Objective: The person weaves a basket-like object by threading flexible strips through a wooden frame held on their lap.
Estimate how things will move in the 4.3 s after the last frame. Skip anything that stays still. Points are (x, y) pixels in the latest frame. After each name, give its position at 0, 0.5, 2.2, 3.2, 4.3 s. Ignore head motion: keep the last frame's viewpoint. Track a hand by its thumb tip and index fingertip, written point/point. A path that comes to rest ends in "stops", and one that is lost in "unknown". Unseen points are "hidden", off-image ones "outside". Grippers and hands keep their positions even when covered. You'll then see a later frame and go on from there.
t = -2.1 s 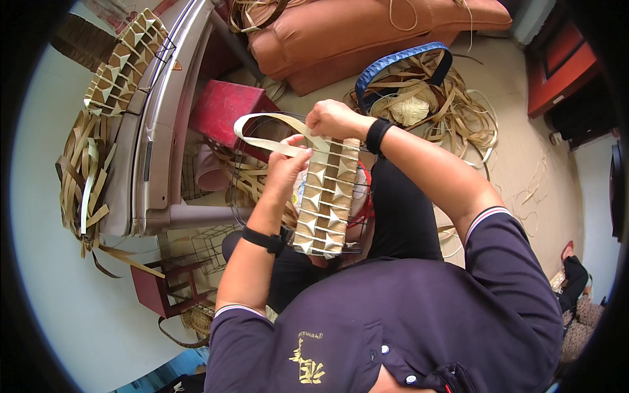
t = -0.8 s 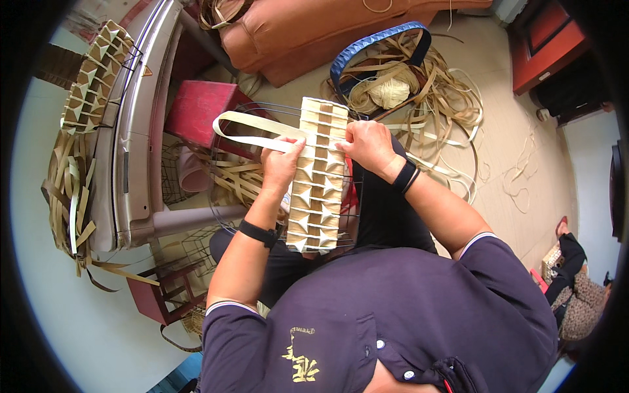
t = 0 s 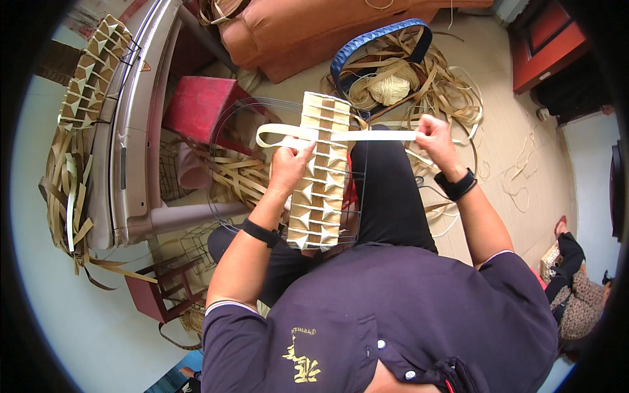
cream weaving strip: (339, 136) (394, 135) (391, 148) (404, 156) (393, 157)
left hand: (310, 143)/(305, 139) (305, 145)/(298, 128) (305, 139)/(299, 133) (315, 129)/(312, 126) (314, 131)/(309, 125)
right hand: (415, 134)/(421, 137) (463, 135)/(470, 140) (435, 158)/(420, 153) (384, 108)/(384, 124) (348, 132)/(360, 136)

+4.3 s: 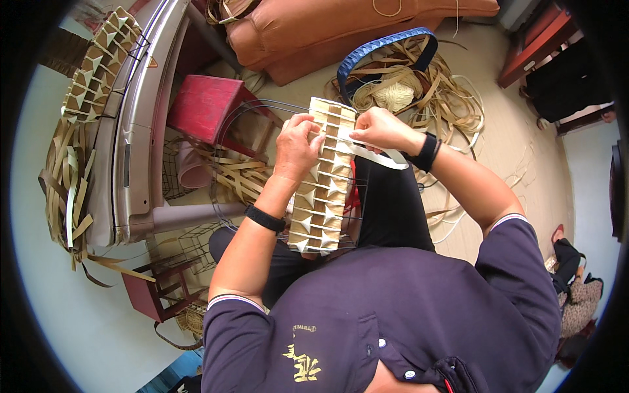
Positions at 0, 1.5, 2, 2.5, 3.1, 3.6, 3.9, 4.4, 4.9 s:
cream weaving strip: (398, 164) (395, 168) (329, 129) (290, 117) (241, 111) (243, 117) (260, 116) (254, 103) (257, 118)
left hand: (322, 135)/(316, 129) (313, 126)/(305, 126) (250, 92)/(250, 98) (281, 105)/(287, 109) (287, 110)/(296, 113) (279, 114)/(291, 117) (258, 111)/(268, 108) (195, 65)/(198, 46) (306, 114)/(299, 110)
right hand: (355, 138)/(366, 143) (345, 136)/(351, 134) (347, 117)/(332, 119) (350, 121)/(331, 119) (351, 149)/(332, 120) (343, 146)/(346, 127) (343, 144)/(345, 133) stops

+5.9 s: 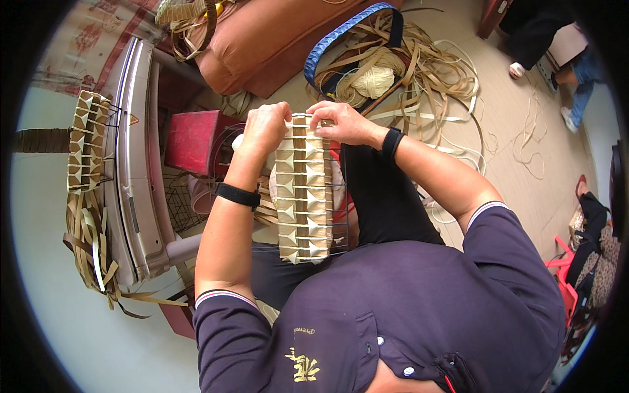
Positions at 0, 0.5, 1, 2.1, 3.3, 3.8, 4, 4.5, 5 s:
cream weaving strip: (237, 143) (241, 147) (293, 120) (353, 136) (349, 134) (380, 138) (381, 139) (337, 135) (375, 146)
left hand: (283, 124)/(285, 118) (287, 128)/(285, 114) (287, 129)/(286, 112) (287, 138)/(279, 128) (286, 134)/(285, 133) (294, 135)/(288, 131) (296, 142)/(284, 137) (292, 139)/(285, 140) (293, 131)/(297, 129)
right hand: (316, 135)/(313, 130) (314, 134)/(313, 133) (315, 137)/(314, 136) (358, 120)/(368, 122) (359, 127)/(360, 122) (312, 153)/(311, 146) (317, 145)/(318, 137) (345, 133)/(354, 126) (379, 143)/(357, 134)

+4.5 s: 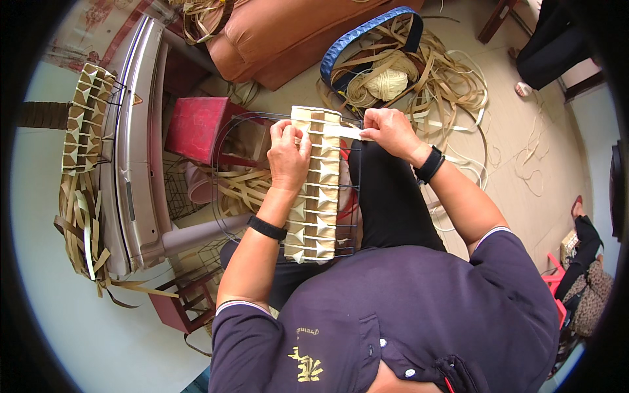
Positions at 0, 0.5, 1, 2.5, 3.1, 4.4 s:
wire basket frame with woven panels: (314, 185) (313, 184) (282, 194) (306, 223) (306, 226) (303, 233)
cream weaving strip: (352, 134) (395, 150) (400, 131) (359, 266) stops
left hand: (306, 134)/(299, 134) (307, 125)/(311, 124) (265, 151)/(274, 142) (321, 181)/(322, 177) (318, 181)/(317, 169) (317, 193)/(314, 187)
right hand: (361, 133)/(370, 127) (399, 147)/(378, 136) (429, 118)/(407, 104) (332, 209)/(343, 205) (345, 220)/(337, 218) (340, 212)/(340, 201)

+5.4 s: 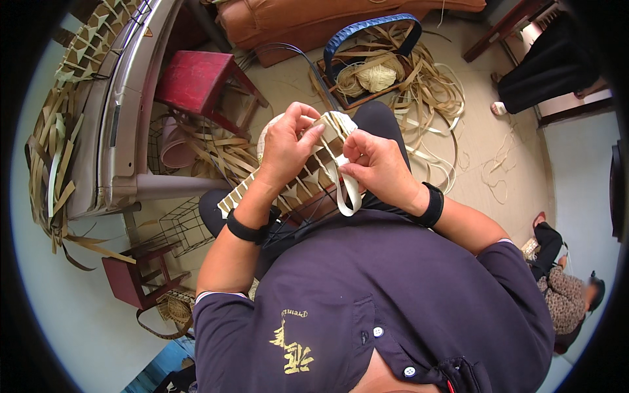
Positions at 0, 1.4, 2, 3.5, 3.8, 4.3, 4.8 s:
cream weaving strip: (349, 209) (347, 185) (336, 168) (335, 179) (335, 179) (335, 180) (307, 94)
left hand: (321, 126)/(314, 121) (315, 111)/(311, 110) (314, 111)/(311, 110) (305, 113)/(306, 113) (305, 119)/(307, 115) stops
right hand: (346, 168)/(348, 158) (365, 181)/(355, 173) (353, 193)/(335, 187) (316, 116)/(314, 109) (320, 116)/(318, 110) (320, 111)/(317, 108) (288, 55)/(288, 53)

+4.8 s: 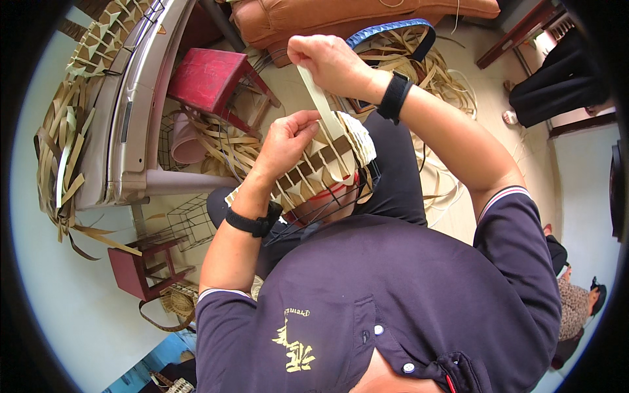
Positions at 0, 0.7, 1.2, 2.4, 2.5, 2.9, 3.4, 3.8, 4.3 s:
wire basket frame with woven panels: (313, 167) (319, 165) (323, 163) (343, 174) (346, 174) (354, 169) (349, 174) (349, 178) (346, 164)
cream weaving strip: (318, 98) (312, 85) (304, 40) (349, 104) (354, 102) (366, 121) (359, 120) (333, 137) (323, 109)
left hand: (316, 125)/(321, 118) (337, 161)/(326, 118) (314, 136)/(319, 126) (335, 126)/(340, 116) (337, 125)/(345, 113) (345, 142)/(344, 117) (331, 156)/(324, 123) (330, 160)/(321, 127) (339, 177)/(312, 131)
right hand: (300, 58)/(301, 56) (294, 26)/(291, 27) outside (378, 116)/(372, 103) (391, 110)/(394, 103) (402, 120)/(405, 117) (367, 102)/(358, 102) (350, 130)/(351, 125) (338, 111)/(341, 124)

